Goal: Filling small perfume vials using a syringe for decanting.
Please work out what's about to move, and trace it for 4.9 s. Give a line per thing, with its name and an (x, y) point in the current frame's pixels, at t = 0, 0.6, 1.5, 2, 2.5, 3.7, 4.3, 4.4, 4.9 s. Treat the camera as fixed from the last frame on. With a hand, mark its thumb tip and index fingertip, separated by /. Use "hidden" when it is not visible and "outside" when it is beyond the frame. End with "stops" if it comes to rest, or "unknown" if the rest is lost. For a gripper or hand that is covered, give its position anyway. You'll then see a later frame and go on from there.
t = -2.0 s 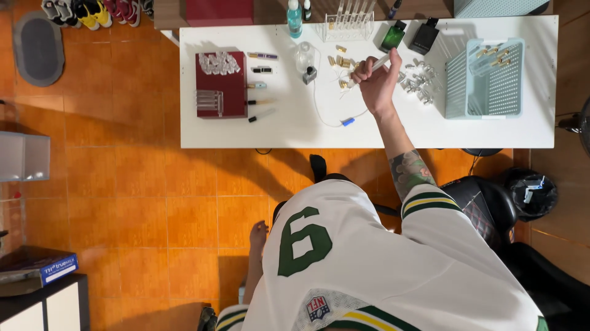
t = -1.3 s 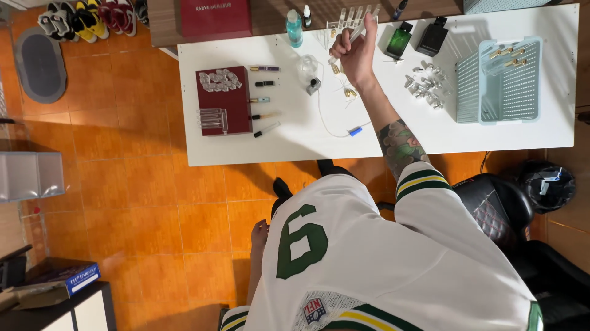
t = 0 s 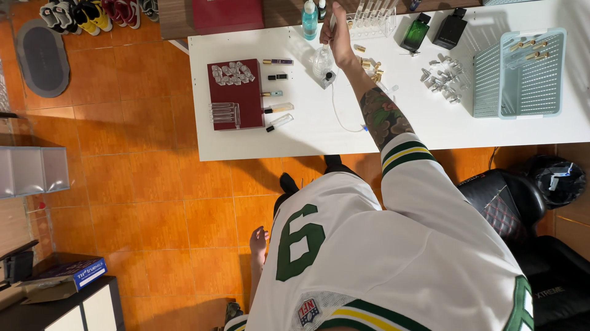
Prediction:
small plastic syringe: (332, 22) (340, 24) (351, 26) (426, 119) (475, 185) (509, 229) (498, 187) (499, 168) (492, 132)
small clear glass vial: hidden hidden hidden hidden hidden hidden (366, 135) (353, 150) (360, 175)
left hand: (260, 228)/(263, 226) (256, 231)/(263, 228) (257, 225)/(262, 222) (259, 210)/(262, 208) (278, 197)/(278, 193) (401, 84)/(397, 76) (370, 137)/(368, 132) (360, 148)/(357, 150) (364, 175)/(363, 170)
right hand: (334, 6)/(333, 32) (324, 15)/(330, 29) (370, 3)/(355, 24) (459, 112)/(438, 113) (508, 192)/(494, 188) (536, 235)/(523, 230) (529, 188)/(515, 189) (532, 164)/(517, 168) (520, 115)/(507, 130)

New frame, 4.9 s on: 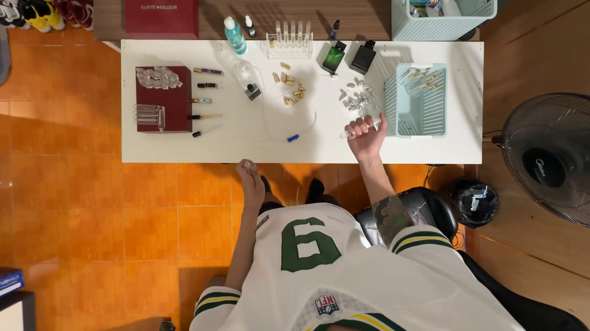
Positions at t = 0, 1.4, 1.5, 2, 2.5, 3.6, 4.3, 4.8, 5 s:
small plastic syringe: (361, 129) (323, 91) (320, 89) (308, 100) (306, 98) (297, 102) (295, 110) stops
small clear glass vial: (248, 166) (264, 136) (271, 132) (282, 128) stops
left hand: (251, 166)/(251, 162) (271, 139)/(275, 127) (277, 137)/(281, 124) (290, 135)/(290, 121) (291, 134)/(291, 124) (292, 132)/(290, 122) (291, 133)/(289, 126) stops
right hand: (381, 113)/(372, 126) (359, 66)/(338, 85) (358, 65)/(334, 83) (329, 66)/(321, 101) (323, 63)/(322, 96) (305, 76)/(286, 56) (300, 90)/(288, 80) (298, 89)/(288, 88) (297, 88)/(287, 88)

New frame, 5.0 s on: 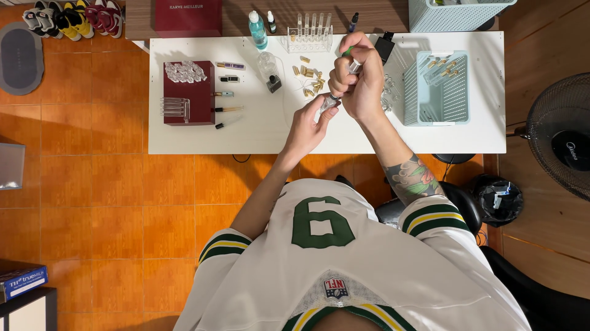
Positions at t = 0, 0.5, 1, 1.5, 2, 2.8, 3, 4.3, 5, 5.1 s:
small plastic syringe: (348, 76) (347, 78) (347, 77) (348, 78) (349, 78) (349, 78) (350, 79) (350, 91) (380, 125) (374, 127)
small clear glass vial: (326, 106) (326, 105) (325, 105) (326, 105) (326, 106) (326, 106) (325, 106) (317, 109) (290, 134) (283, 145)
left hand: (334, 109)/(330, 106) (333, 108)/(328, 108) (331, 108)/(329, 102) (331, 109)/(328, 105) (331, 109)/(328, 106) (330, 109)/(328, 106) (330, 109)/(328, 106) (327, 112)/(326, 104) (296, 132)/(296, 128) (290, 142)/(289, 137)
right hand: (353, 55)/(344, 55) (353, 56)/(343, 56) (350, 55)/(341, 56) (350, 53)/(340, 58) (349, 54)/(339, 59) (348, 55)/(339, 59) (349, 55)/(339, 59) (342, 94)/(343, 79) (372, 129)/(378, 128) (367, 131)/(372, 130)

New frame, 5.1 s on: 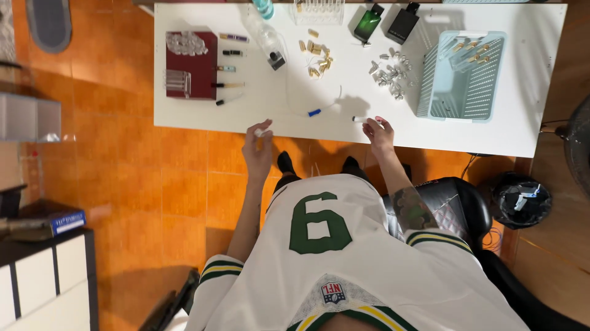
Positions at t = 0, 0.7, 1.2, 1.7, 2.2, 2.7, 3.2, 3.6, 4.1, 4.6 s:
small plastic syringe: (367, 120) (321, 109) stops
small clear glass vial: (261, 134) (170, 185) (152, 193) (161, 187) (175, 173) (183, 158) (194, 149) (212, 148) (245, 154) (252, 166)
gold spray pump with dip tube: hidden hidden hidden hidden (310, 71) (311, 74) (315, 67) (297, 102) (280, 160) (270, 173)
left hand: (269, 132)/(268, 126) (177, 180)/(174, 177) (157, 189)/(149, 189) (167, 185)/(160, 188) (181, 170)/(174, 172) (190, 156)/(183, 156) (202, 150)/(196, 150) (220, 153)/(219, 146) (251, 162)/(248, 152) (258, 175)/(255, 164)
right hand: (369, 119)/(376, 118) (329, 121)/(337, 119) (314, 110)/(318, 106) (316, 56)/(322, 54) (307, 71)/(312, 68) (310, 74)/(314, 72) (313, 69)/(317, 66) (296, 108)/(301, 101) (286, 165)/(286, 160) (273, 178)/(275, 176)

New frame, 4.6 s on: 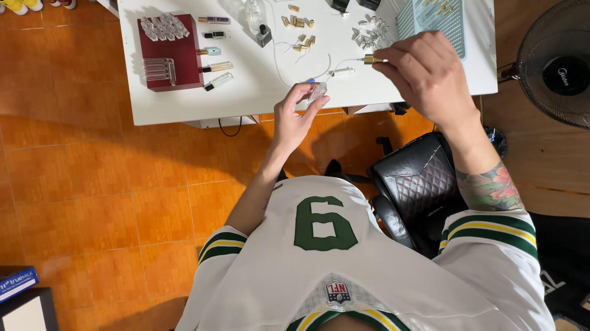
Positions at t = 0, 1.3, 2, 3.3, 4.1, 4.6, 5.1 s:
small clear glass vial: (315, 94) (320, 104) (326, 105) (361, 74) hidden hidden hidden
left hand: (325, 100)/(317, 93) (334, 106)/(327, 98) (336, 106)/(332, 98) (346, 89)/(339, 72) (266, 52)/(283, 35) (303, 43)/(307, 72) (308, 42)/(277, 46)
right hand: (372, 64)/(382, 54) (331, 96)/(359, 93) (336, 99)/(353, 94) (372, 61)/(370, 55) (373, 67)/(364, 74) (405, 47)/(396, 50) outside/(435, 18)

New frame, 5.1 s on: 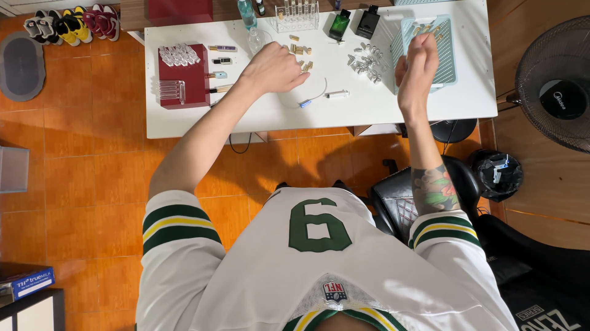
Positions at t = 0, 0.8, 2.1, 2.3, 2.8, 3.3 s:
small clear glass vial: hidden hidden hidden (341, 76) (261, 114) (240, 154)
gold spray pump with dip tube: hidden hidden hidden (344, 68) (263, 109) (239, 150)
left hand: (308, 74)/(281, 77) (315, 65)/(289, 68) (275, 16)/(299, 12) (303, 62)/(307, 50) (269, 118)/(267, 114) (246, 154)/(245, 153)
right hand: (418, 40)/(415, 56) (419, 21)/(415, 32) (372, 57)/(367, 67) (352, 60)/(341, 58) (281, 99)/(282, 95) (300, 74)/(302, 69)

